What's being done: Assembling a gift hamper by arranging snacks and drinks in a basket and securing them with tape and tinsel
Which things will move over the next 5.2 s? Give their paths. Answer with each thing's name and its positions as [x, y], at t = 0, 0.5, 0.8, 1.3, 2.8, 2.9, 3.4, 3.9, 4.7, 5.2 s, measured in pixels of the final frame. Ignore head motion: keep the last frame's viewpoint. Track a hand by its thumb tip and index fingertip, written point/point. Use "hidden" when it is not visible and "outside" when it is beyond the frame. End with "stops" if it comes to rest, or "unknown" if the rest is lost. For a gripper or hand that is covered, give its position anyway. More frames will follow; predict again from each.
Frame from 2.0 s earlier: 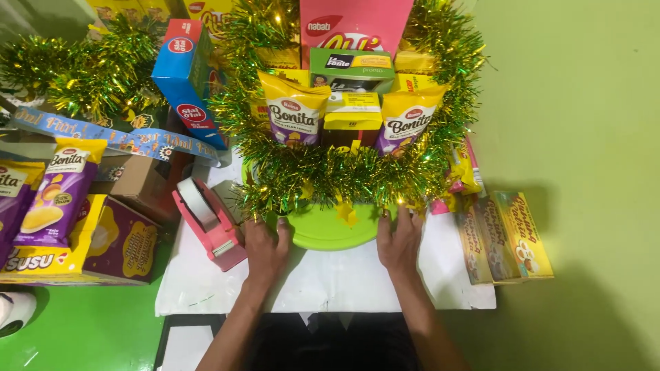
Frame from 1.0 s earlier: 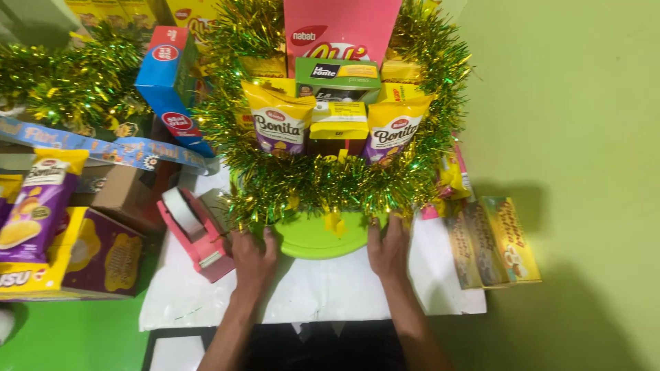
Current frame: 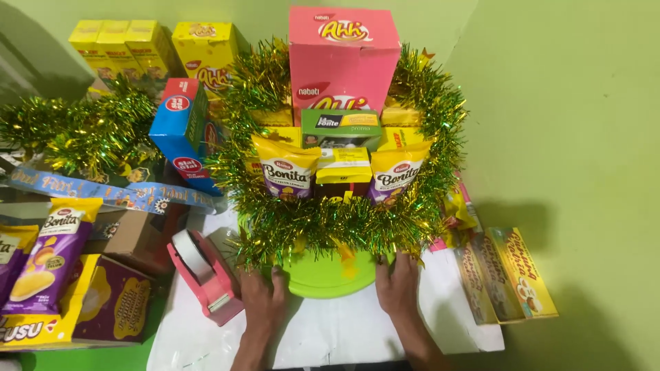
blue printed greeting ribbon: [88, 190] [88, 190] [88, 190] [88, 190] [88, 190] [88, 190] [88, 190] [88, 190] [134, 192] [93, 188]
left hand: [276, 270]/[269, 283] [276, 269]/[266, 284] [278, 273]/[271, 281] [297, 288]/[298, 274] [312, 301]/[318, 294] [310, 300]/[315, 296] [283, 317]/[295, 308] [143, 270]/[147, 265] [112, 195]/[123, 176] [82, 176]/[81, 175]
right hand: [385, 259]/[390, 264] [384, 259]/[389, 262] [385, 260]/[392, 263] [382, 261]/[390, 264] [376, 265]/[392, 273] [372, 265]/[388, 279] [336, 327]/[335, 317] [171, 309]/[148, 306] [147, 212]/[139, 190] [72, 220]/[73, 219]

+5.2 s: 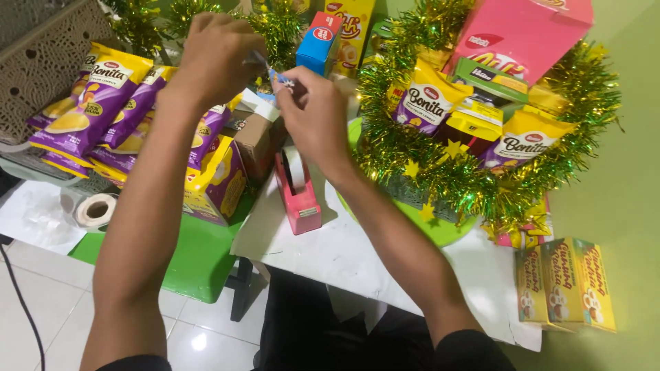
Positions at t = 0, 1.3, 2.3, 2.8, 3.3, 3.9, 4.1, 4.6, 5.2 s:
blue printed greeting ribbon: [270, 74] [430, 224] [421, 213] [402, 213] stops
left hand: [263, 62]/[264, 61] [346, 205]/[361, 202] [331, 156]/[342, 148] [326, 170]/[332, 160] [295, 206]/[300, 211] [294, 194]/[307, 205] [293, 191]/[310, 191] [286, 196]/[300, 202] [308, 219]/[308, 195]
right hand: [277, 85]/[273, 85] [559, 264]/[555, 260] [517, 233]/[515, 226] [536, 244]/[549, 237] [394, 261]/[392, 256] [346, 246]/[341, 246] [338, 231]/[336, 229] [314, 198]/[313, 197] [316, 206]/[316, 211]

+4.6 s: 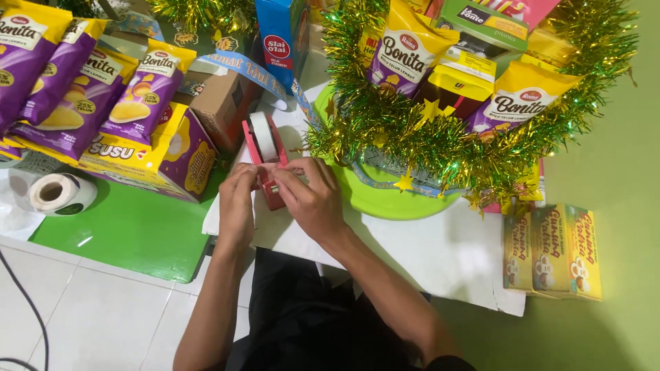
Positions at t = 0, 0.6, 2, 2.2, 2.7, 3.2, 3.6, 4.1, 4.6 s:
piece of clear tape: [267, 168] [269, 159] [277, 186] [278, 188] [283, 188] stops
left hand: [252, 171]/[268, 177] [278, 196]/[273, 170] [282, 191]/[280, 188] [282, 191]/[280, 189] [278, 194]/[280, 191] [279, 195]/[281, 189] [279, 196]/[277, 185] [280, 196]/[281, 188] [283, 197]/[283, 186]
right hand: [278, 173]/[276, 173] [282, 182]/[281, 188] [285, 194]/[281, 197] [288, 197]/[280, 192] [286, 191]/[284, 195] [282, 195]/[278, 195] stops

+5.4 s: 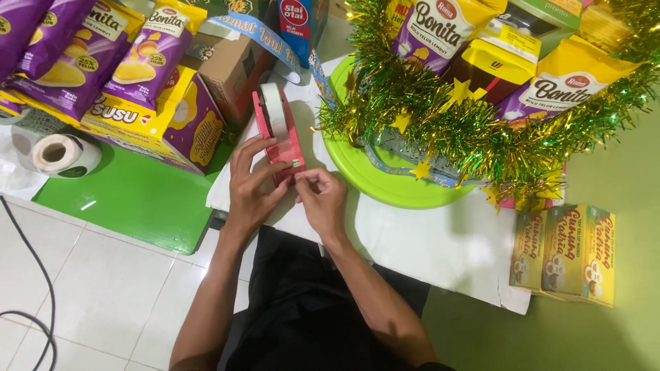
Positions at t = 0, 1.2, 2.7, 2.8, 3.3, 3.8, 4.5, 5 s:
piece of clear tape: [294, 174] [336, 207] [395, 209] [395, 209] [389, 208] hidden hidden hidden
left hand: [290, 175]/[292, 165] [334, 206]/[335, 206] [379, 218]/[389, 210] [378, 216]/[388, 211] [379, 208]/[393, 197] [394, 180]/[401, 170] [384, 175]/[399, 170] [385, 175]/[399, 170]
right hand: [298, 179]/[295, 176] [341, 212]/[332, 208] [402, 215]/[406, 203] [402, 213]/[404, 202] [420, 212]/[422, 208] [423, 195]/[424, 189] [409, 177]/[407, 172] [411, 178]/[411, 173]

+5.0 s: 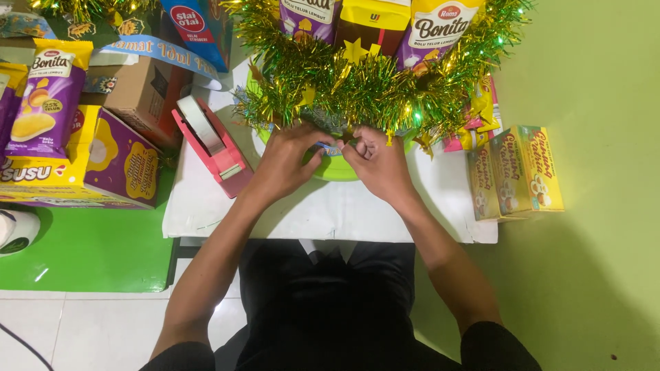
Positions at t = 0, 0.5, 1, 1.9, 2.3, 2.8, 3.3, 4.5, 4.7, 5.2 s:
blue printed greeting ribbon: [330, 149] [329, 149] [328, 148] [326, 147] [325, 147] [326, 148] [325, 151] [336, 146] [334, 144] [333, 128]
left hand: [323, 152]/[334, 144] [321, 153]/[333, 145] [323, 154]/[334, 141] [328, 150]/[331, 147] [328, 151]/[331, 147] [324, 154]/[330, 149] [325, 156]/[330, 149] [311, 149]/[318, 136] [292, 139]/[304, 135] [269, 127]/[280, 125]
right hand: [348, 147]/[347, 143] [347, 148]/[342, 144] [344, 146]/[341, 146] [343, 145]/[349, 156] [341, 144]/[345, 154] [347, 147]/[344, 142] [342, 152]/[348, 157] [369, 149]/[369, 142] [372, 149]/[375, 142] [376, 144]/[375, 133]

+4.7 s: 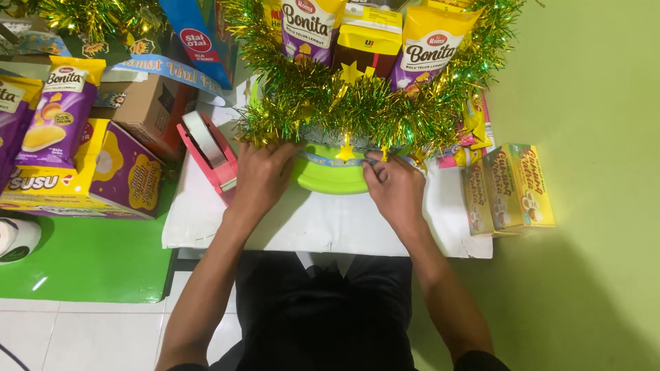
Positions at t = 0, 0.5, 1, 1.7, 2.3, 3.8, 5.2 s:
blue printed greeting ribbon: [330, 160] [329, 144] [333, 144] [336, 142] stops
left hand: [291, 154]/[301, 151] [269, 143]/[279, 140] [285, 144]/[275, 146] [286, 149]/[284, 139] [282, 141]/[276, 153] [284, 145]/[278, 129] [284, 156]/[273, 147]
right hand: [367, 165]/[370, 159] [370, 160]/[370, 150] [373, 153]/[383, 159] [390, 160]/[406, 143] [393, 163]/[419, 144] [389, 158]/[412, 145] [398, 163]/[406, 152]

